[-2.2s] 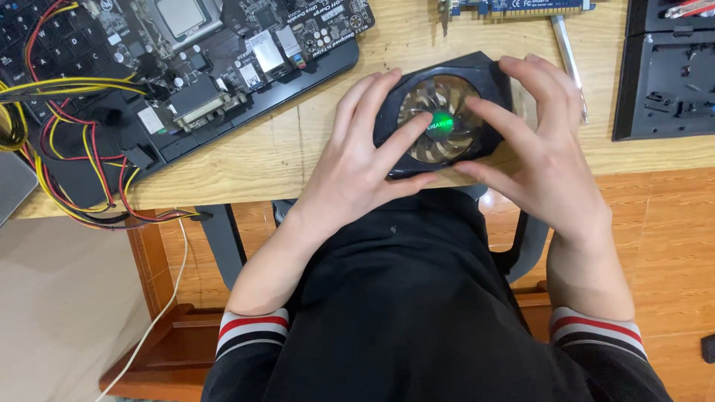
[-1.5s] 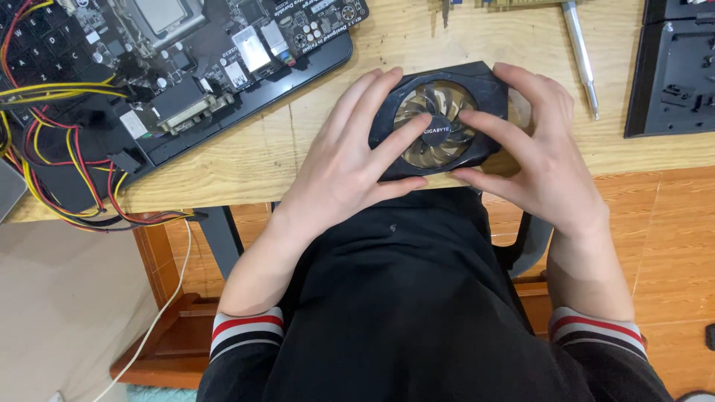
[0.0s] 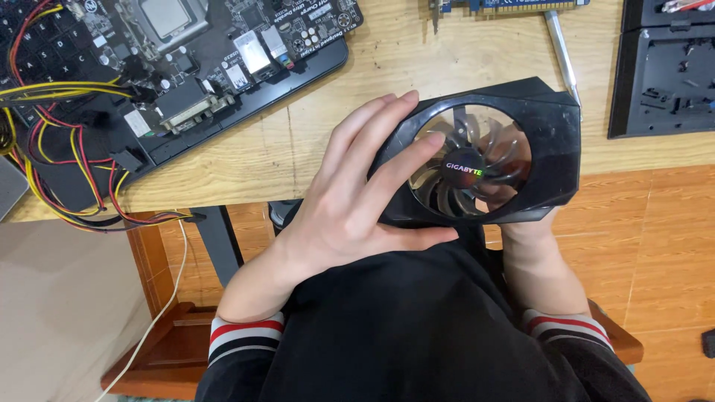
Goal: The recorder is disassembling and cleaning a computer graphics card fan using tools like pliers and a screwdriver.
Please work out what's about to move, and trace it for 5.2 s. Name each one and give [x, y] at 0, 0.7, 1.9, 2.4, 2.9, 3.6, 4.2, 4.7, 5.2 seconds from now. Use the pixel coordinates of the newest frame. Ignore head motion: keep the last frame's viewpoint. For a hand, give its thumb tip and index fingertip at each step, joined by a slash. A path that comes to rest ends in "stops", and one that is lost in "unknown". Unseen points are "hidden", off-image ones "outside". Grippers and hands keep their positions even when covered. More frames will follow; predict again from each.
black Gigabyte graphics card fan with shroud: [471, 160] [472, 162] [482, 175] [479, 174] [477, 169] [470, 163] [457, 135] [450, 137] [468, 142]
left hand: [454, 243]/[434, 138] [452, 241]/[450, 161] [456, 233]/[470, 180] [454, 235]/[466, 177] [453, 237]/[462, 174] [449, 229]/[434, 166] [442, 203]/[424, 139] [434, 205]/[430, 145] [446, 213]/[453, 149]
right hand: [500, 176]/[503, 152] [477, 175]/[511, 144] [483, 168]/[489, 134] [482, 179]/[483, 142] [485, 182]/[489, 137] [470, 174]/[512, 130] [472, 217]/[475, 153] [485, 199]/[488, 147] outside

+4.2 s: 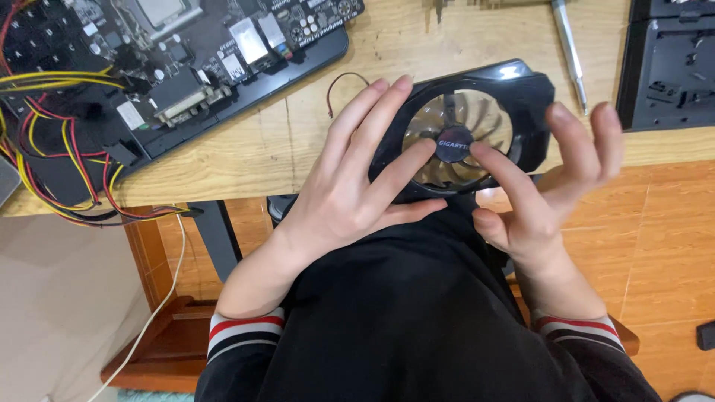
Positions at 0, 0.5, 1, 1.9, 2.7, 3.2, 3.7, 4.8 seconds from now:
black Gigabyte graphics card fan with shroud: [458, 136] [451, 138] [469, 144] [470, 148] [467, 144] [450, 134] [445, 135] [452, 135]
tiny black screw: hidden hidden hidden hidden hidden [610, 85] [585, 95] [581, 102]
left hand: [443, 204]/[424, 140] [435, 207]/[431, 147] [447, 214]/[454, 151] [447, 212]/[444, 131] [445, 204]/[446, 127] [435, 195]/[424, 119] [435, 203]/[420, 123] [438, 204]/[440, 137]
right hand: [473, 218]/[477, 154] [487, 201]/[490, 147] outside outside outside [626, 105]/[627, 87] [613, 120]/[612, 111] [590, 107]/[598, 102]

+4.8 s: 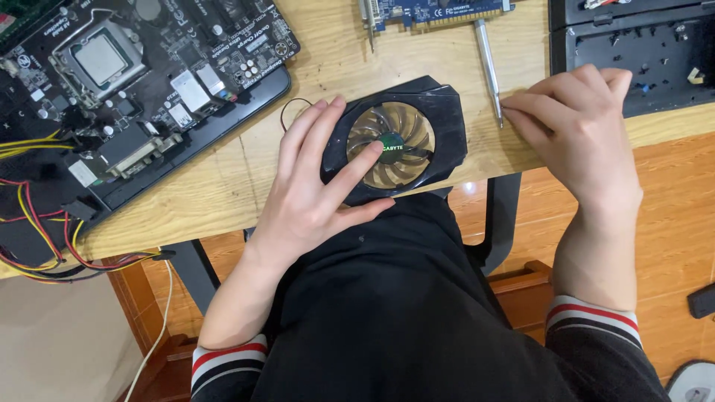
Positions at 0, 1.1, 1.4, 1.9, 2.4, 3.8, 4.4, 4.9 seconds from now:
black Gigabyte graphics card fan with shroud: [391, 143] [390, 147] [388, 146] [390, 145] [399, 153] [391, 166] [380, 148] [377, 146]
tiny black screw: [502, 105] hidden hidden [486, 107] [430, 137] hidden [466, 108] [435, 168]
left hand: [391, 206]/[379, 145] [392, 209]/[382, 150] [392, 207]/[380, 149] [393, 206]/[381, 149] [399, 213]/[389, 157] [404, 229]/[394, 154] [387, 213]/[374, 130] [391, 218]/[367, 129]
right hand: [510, 109]/[515, 104] [551, 107]/[551, 115] [539, 75]/[539, 94] [503, 99]/[499, 101] [442, 127]/[435, 118] [442, 157]/[413, 143] [469, 109]/[474, 95] [444, 171]/[450, 158]

